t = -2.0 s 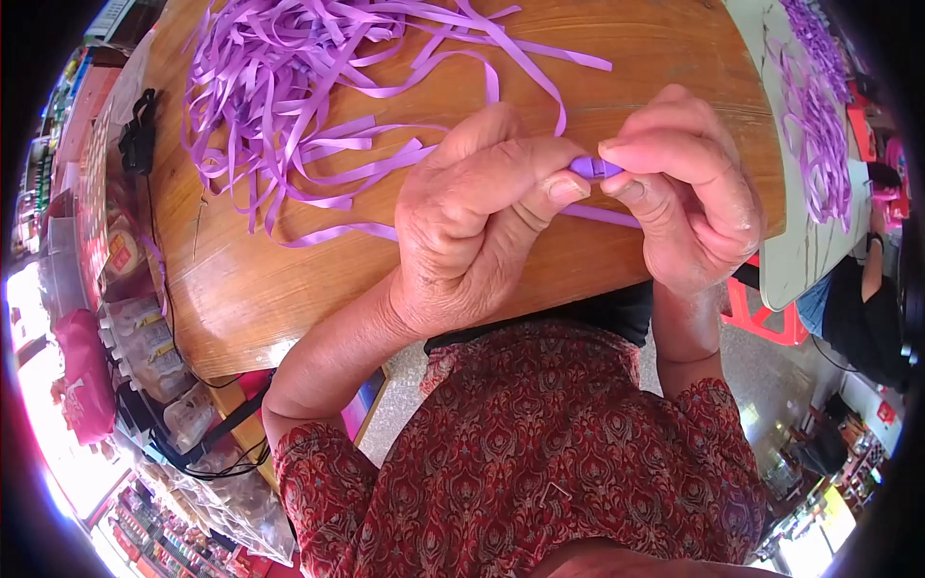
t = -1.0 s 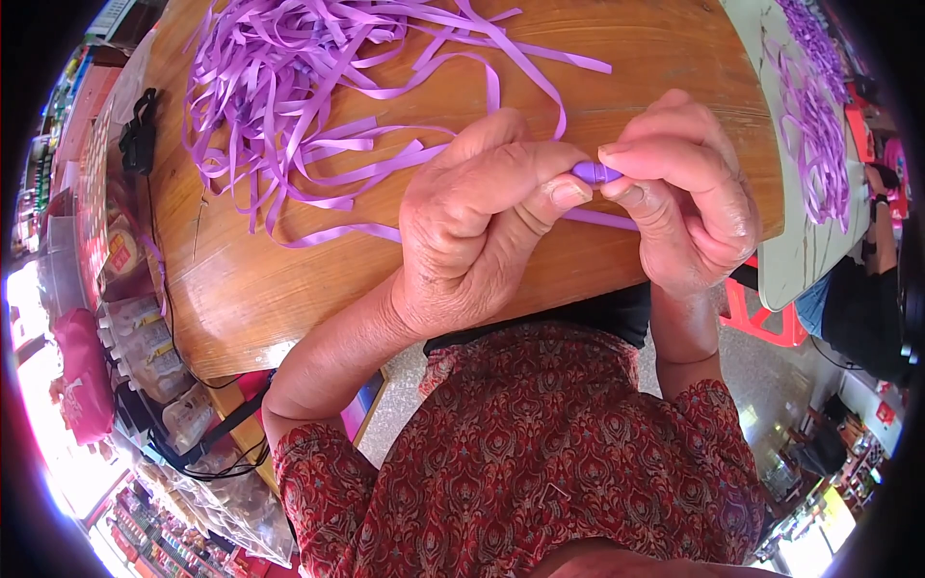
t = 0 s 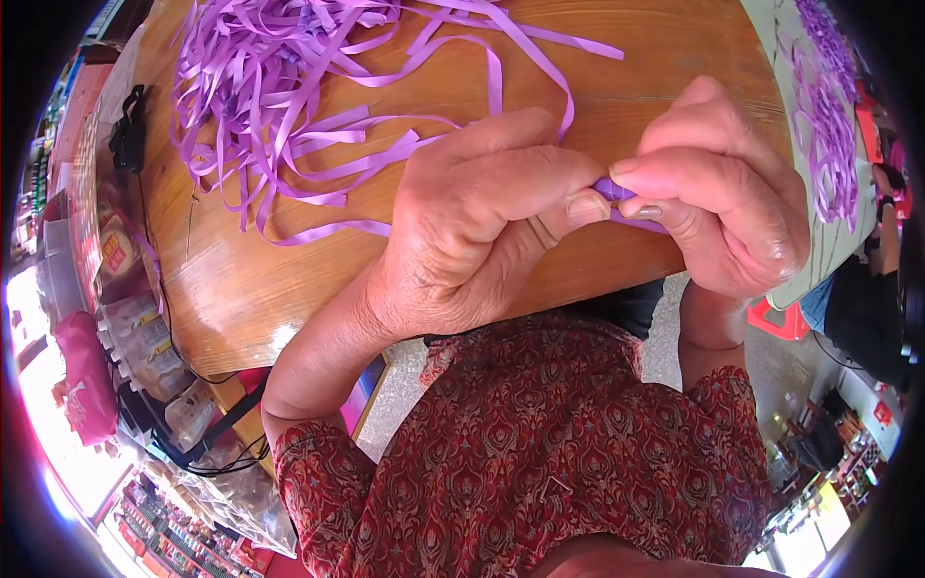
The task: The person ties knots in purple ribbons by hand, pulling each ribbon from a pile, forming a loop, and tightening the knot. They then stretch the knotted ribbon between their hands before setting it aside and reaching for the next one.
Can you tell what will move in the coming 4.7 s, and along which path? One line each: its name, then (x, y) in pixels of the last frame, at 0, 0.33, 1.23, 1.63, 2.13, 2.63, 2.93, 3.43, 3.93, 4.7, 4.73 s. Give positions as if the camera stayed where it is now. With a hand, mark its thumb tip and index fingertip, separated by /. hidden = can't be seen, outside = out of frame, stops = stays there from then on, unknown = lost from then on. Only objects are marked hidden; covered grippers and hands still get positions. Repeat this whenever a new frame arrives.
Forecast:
purple ribbon with slider: (613, 189) (602, 168) (609, 187) (606, 192) (603, 166) (600, 172) (599, 177) (617, 217) (604, 195) (584, 97) (580, 92)
left hand: (599, 212)/(599, 191) (589, 197)/(592, 182) (601, 208)/(606, 203) (600, 203)/(590, 206) (592, 185)/(596, 171) (581, 195)/(579, 178) (573, 191)/(574, 172) (558, 244)/(580, 185) (558, 218)/(582, 175) (520, 126)/(534, 102) (516, 123)/(531, 101)
right hand: (634, 198)/(632, 157) (610, 199)/(614, 144) (622, 209)/(625, 165) (613, 216)/(622, 163) (605, 197)/(599, 106) (602, 208)/(605, 131) (604, 215)/(616, 148) (608, 252)/(624, 200) (608, 196)/(629, 213) (654, 89)/(649, 88) (643, 91)/(640, 75)

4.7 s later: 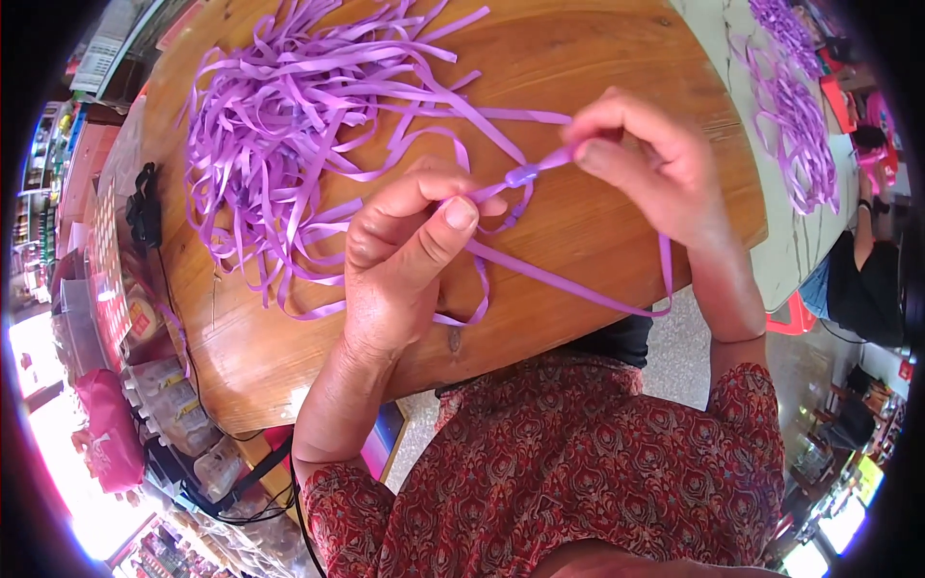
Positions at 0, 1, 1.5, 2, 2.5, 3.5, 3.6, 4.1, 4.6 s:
purple ribbon with slider: (522, 175) (632, 205) (627, 135) (595, 143) (510, 224) (626, 141) (630, 165) (713, 222) (709, 229)
left hand: (472, 214)/(482, 194) (458, 200)/(457, 188) (450, 199)/(443, 178) (398, 147)/(385, 140) (304, 121)/(324, 142) (437, 238)/(435, 139) (439, 228)/(435, 135) (659, 243)/(683, 160) (655, 243)/(667, 225)
right hand: (576, 159)/(575, 141) (735, 244)/(745, 224) (768, 125)/(748, 102) (748, 187)/(732, 165) (721, 319)/(731, 295) (748, 118)/(737, 95) (745, 130)/(736, 104) (736, 238)/(749, 194) (745, 233)/(765, 204)

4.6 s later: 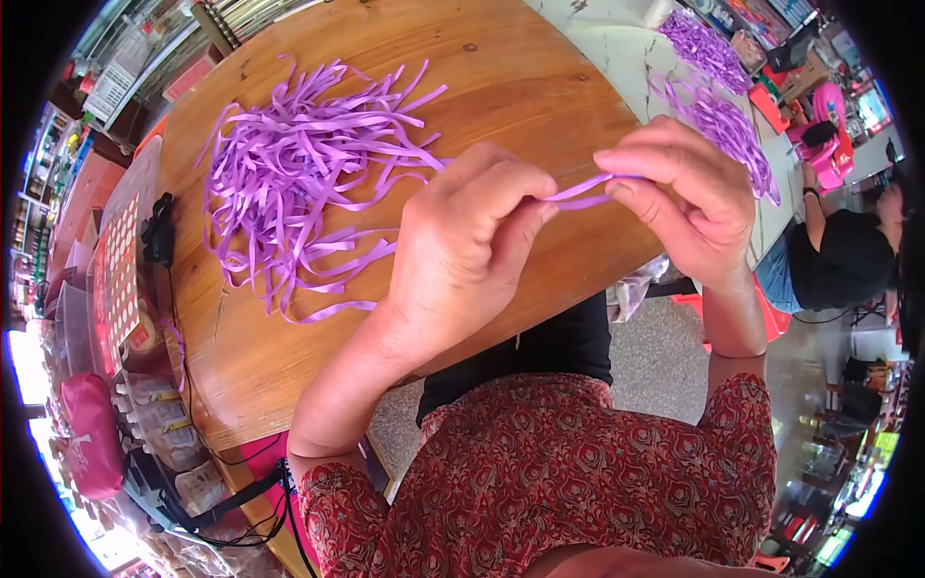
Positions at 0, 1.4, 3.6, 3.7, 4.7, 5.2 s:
purple ribbon with slider: (581, 189) (507, 153) hidden hidden hidden hidden
purple ribbon with slider: (470, 224) (470, 224) (470, 224) (470, 224) (534, 212) (551, 204)
left hand: (549, 211)/(549, 192) (293, 175)/(293, 139) (374, 194)/(374, 209) (373, 194)/(376, 213) (476, 225)/(463, 178) (530, 214)/(530, 199)
right hand: (616, 189)/(610, 156) (720, 176)/(724, 156) (485, 124)/(477, 112) (466, 125)/(458, 114) (554, 213)/(548, 195) (572, 194)/(567, 182)

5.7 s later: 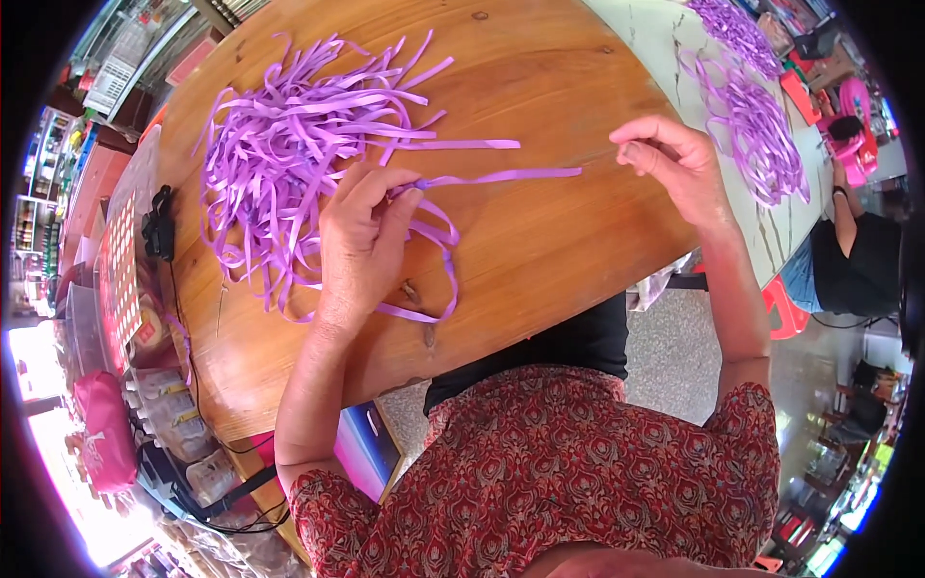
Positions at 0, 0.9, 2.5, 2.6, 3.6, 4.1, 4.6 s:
purple ribbon with slider: (419, 185) (452, 198) (554, 190) (555, 190) (574, 185) (578, 177) (553, 176)
left hand: (410, 193)/(412, 180) (439, 208)/(444, 186) (573, 191)/(575, 188) (571, 192)/(574, 188) (559, 195)/(556, 192) (558, 182)/(560, 167) (567, 188)/(563, 169)
right hand: (627, 148)/(617, 138) (530, 201)/(517, 168) (649, 166)/(639, 132) (650, 168)/(640, 134) (620, 197)/(613, 180) (617, 210)/(600, 185) (579, 187)/(568, 163)

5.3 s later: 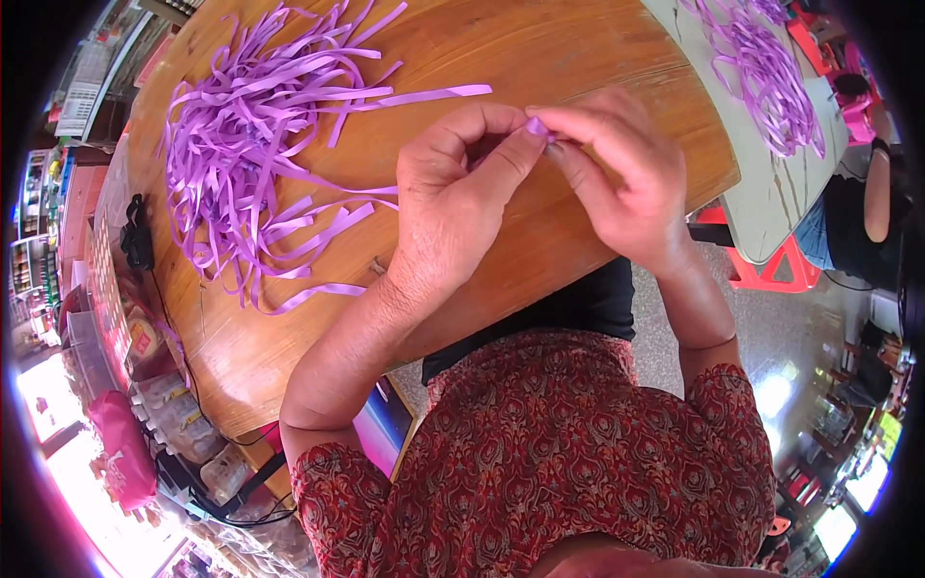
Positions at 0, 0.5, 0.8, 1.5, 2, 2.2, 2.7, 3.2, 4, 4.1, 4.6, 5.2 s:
purple ribbon with slider: (536, 130) (540, 155) (519, 129) (540, 126) (542, 128) (541, 122) (546, 131) (552, 130) (558, 132) (560, 136) (562, 150) (557, 148)
left hand: (533, 136)/(536, 132) (537, 151)/(535, 147) (527, 130)/(521, 136) (528, 136)/(529, 125) (522, 136)/(530, 127) (520, 134)/(530, 120) (523, 137)/(532, 124) (544, 148)/(545, 126) (538, 143)/(551, 138) (538, 146)/(551, 142) (544, 159)/(547, 157) (530, 149)/(543, 153)
right hand: (556, 153)/(541, 113) (570, 165)/(541, 132) (557, 140)/(554, 100) (559, 125)/(556, 121) (566, 131)/(555, 121) (560, 128)/(552, 104) (570, 141)/(558, 115) (574, 132)/(575, 125) (588, 132)/(573, 99) (584, 149)/(575, 87) (588, 160)/(584, 139) (583, 173)/(577, 100)

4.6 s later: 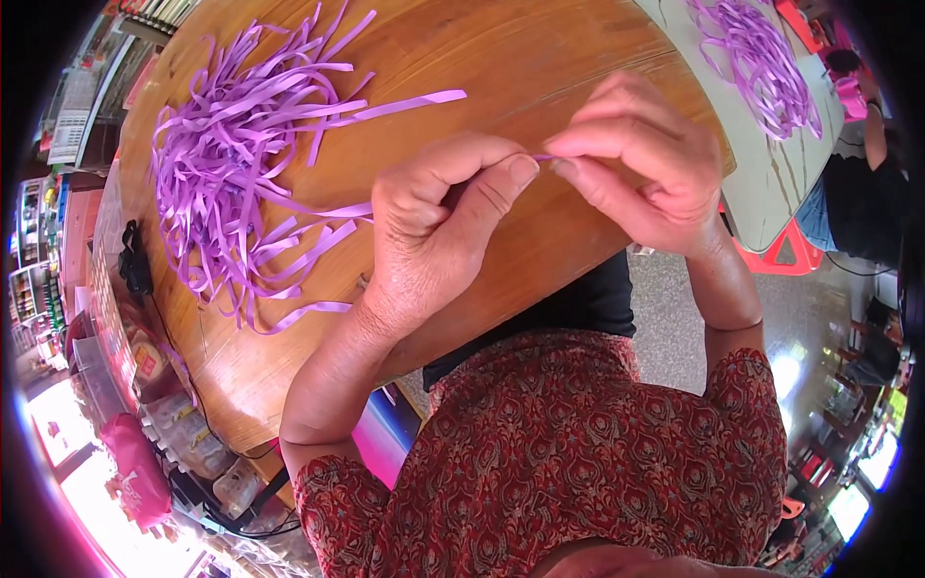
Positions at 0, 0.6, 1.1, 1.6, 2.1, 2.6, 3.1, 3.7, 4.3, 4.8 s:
purple ribbon with slider: (539, 156) (534, 154) (507, 128) (426, 173) (338, 150) (436, 131) (521, 169) (490, 122) (517, 133) (535, 136)
left hand: (521, 167)/(525, 164) (505, 158)/(520, 161) (466, 124)/(484, 124) (165, 98)/(248, 38) (68, 240)/(61, 226) (145, 227)/(147, 208) (581, 138)/(584, 108) (436, 133)/(441, 104) (573, 136)/(572, 132) (563, 129)/(564, 130)
right hand: (568, 163)/(561, 143) (563, 179)/(550, 102) (545, 137)/(544, 111) (479, 183)/(447, 145) (682, 95)/(642, 77) (689, 94)/(667, 77) (645, 138)/(611, 96) (638, 122)/(620, 99) (646, 110)/(630, 79) (611, 163)/(611, 116)

